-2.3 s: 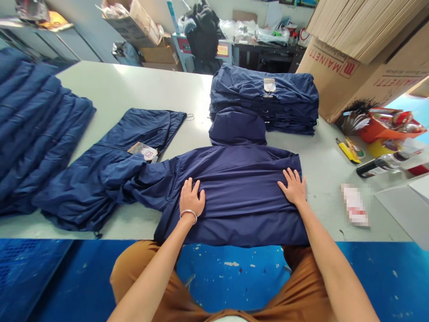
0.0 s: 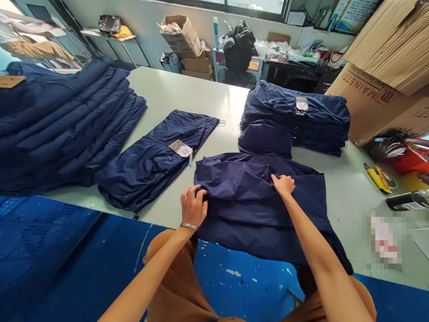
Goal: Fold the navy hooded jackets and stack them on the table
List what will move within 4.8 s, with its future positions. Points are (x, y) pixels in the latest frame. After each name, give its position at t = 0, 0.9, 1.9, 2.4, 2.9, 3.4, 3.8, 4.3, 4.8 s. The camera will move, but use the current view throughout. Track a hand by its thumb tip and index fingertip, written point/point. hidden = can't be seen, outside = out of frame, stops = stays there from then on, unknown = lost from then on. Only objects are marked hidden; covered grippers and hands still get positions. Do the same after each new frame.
navy hooded jacket: (260, 197) (264, 198) (260, 195) (262, 195) (262, 196) (261, 196) (262, 196) (262, 198) (267, 209)
left hand: (205, 200)/(207, 194) (201, 208)/(207, 208) (233, 189)/(229, 176) (255, 191)/(255, 181) (245, 187)/(243, 176) (224, 179)/(220, 169) (221, 178)/(218, 169) (221, 181)/(217, 171) (221, 201)/(218, 189)
right hand: (272, 174)/(276, 177) (316, 203)/(321, 201) (284, 200)/(286, 188) (251, 195)/(250, 184) (255, 196)/(258, 184) (277, 196)/(279, 185) (287, 196)/(290, 185) (291, 199)/(294, 189) (300, 225)/(304, 212)

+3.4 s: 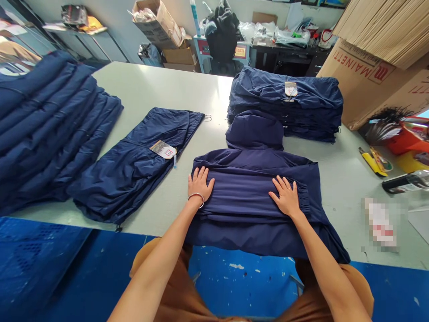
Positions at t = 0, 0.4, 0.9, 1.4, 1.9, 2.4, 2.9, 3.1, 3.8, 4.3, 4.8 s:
navy hooded jacket: (253, 192) (254, 193) (254, 195) (260, 206) (263, 212) (260, 213) (258, 209) (264, 207) (263, 219) stops
left hand: (213, 179)/(208, 168) (210, 178)/(206, 168) (209, 181)/(205, 171) (211, 202)/(207, 190) (208, 212)/(207, 198) (221, 152)/(222, 148) (238, 136)/(237, 139) (235, 143)/(232, 146) (229, 218)/(235, 214) (241, 193)/(238, 196) (242, 188)/(239, 191)
right hand: (270, 192)/(272, 179) (281, 190)/(284, 178) (285, 193)/(288, 182) (295, 219)/(298, 205) (305, 228)/(305, 214) (303, 159)/(301, 157) (285, 134)/(285, 136) (307, 142)/(304, 146) (300, 224)/(295, 217) (311, 202)/(312, 206) (309, 191)/(309, 193)

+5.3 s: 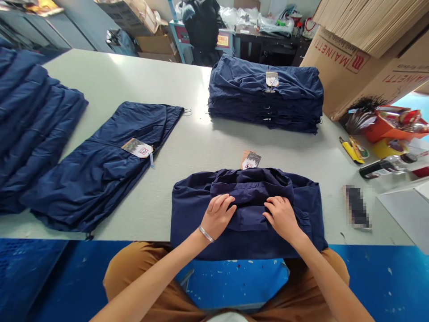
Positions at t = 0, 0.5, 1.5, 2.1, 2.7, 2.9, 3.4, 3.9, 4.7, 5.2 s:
left hand: (230, 209)/(236, 207) (222, 208)/(225, 211) (223, 203)/(221, 188) (220, 204)/(226, 198) (216, 193)/(217, 194) (217, 188)/(217, 192) (217, 187)/(218, 190) (218, 190)/(220, 185) (243, 204)/(240, 190) (237, 200)/(234, 184)
right hand: (266, 211)/(263, 205) (275, 213)/(274, 216) (276, 204)/(278, 195) (279, 204)/(277, 204) (289, 193)/(286, 194) (289, 188)/(286, 190) (286, 185)/(283, 188) (287, 192)/(283, 190) (255, 209)/(262, 190) (258, 203)/(261, 188)

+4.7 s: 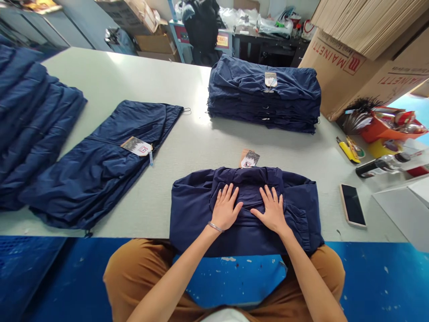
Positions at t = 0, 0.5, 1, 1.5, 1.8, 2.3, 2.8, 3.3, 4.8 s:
left hand: (240, 202)/(238, 189) (235, 198)/(233, 182) (224, 184)/(228, 178) (243, 171)/(245, 173) (242, 175)/(245, 178) (243, 174)/(246, 176) (244, 179)/(246, 176) (245, 174)/(246, 177) (245, 174)/(245, 176)
right hand: (253, 207)/(259, 189) (256, 201)/(259, 187) (264, 182)/(262, 177) (257, 178)/(254, 178) (251, 191)/(248, 185) (255, 203)/(250, 200) (254, 205)/(249, 200) (254, 205)/(250, 200) (264, 186)/(262, 185)

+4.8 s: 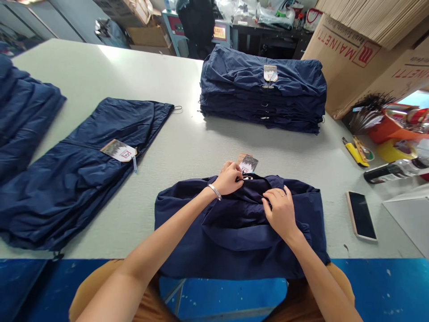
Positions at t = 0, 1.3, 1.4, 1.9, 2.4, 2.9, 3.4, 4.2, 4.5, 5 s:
left hand: (241, 181)/(241, 184) (238, 181)/(241, 180) (235, 180)/(241, 175) (239, 187)/(244, 184) (239, 184)/(242, 185) (239, 184)/(242, 183) (238, 184)/(242, 184) (238, 183)/(240, 184) (238, 183)/(240, 184) (225, 192)/(217, 190)
right hand: (262, 197)/(260, 195) (246, 181)/(245, 183) (246, 180)/(245, 182) (246, 179)/(244, 177) (233, 225)/(231, 215) (231, 235)/(228, 234) (265, 200)/(261, 199) (274, 188)/(273, 187) (260, 198)/(258, 193) (250, 208)/(251, 190)

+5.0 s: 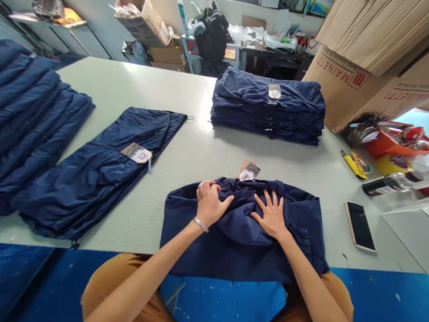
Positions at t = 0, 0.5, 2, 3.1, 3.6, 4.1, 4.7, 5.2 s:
navy hooded jacket: (243, 231) (242, 232) (242, 231) (239, 232) (241, 232) (240, 232) (237, 210) (238, 174)
left hand: (231, 195)/(223, 193) (214, 195)/(214, 193) (218, 181)/(220, 176) (226, 199)/(230, 186) (218, 199)/(216, 183) (217, 199)/(216, 195) (218, 145)/(218, 140) (220, 108)/(216, 105)
right hand: (252, 212)/(254, 195) (250, 215)/(254, 195) (257, 207)/(259, 193) (257, 196)/(263, 180) (270, 198)/(266, 182) (273, 198)/(270, 196) (278, 152)/(278, 150) (278, 116)/(278, 112)

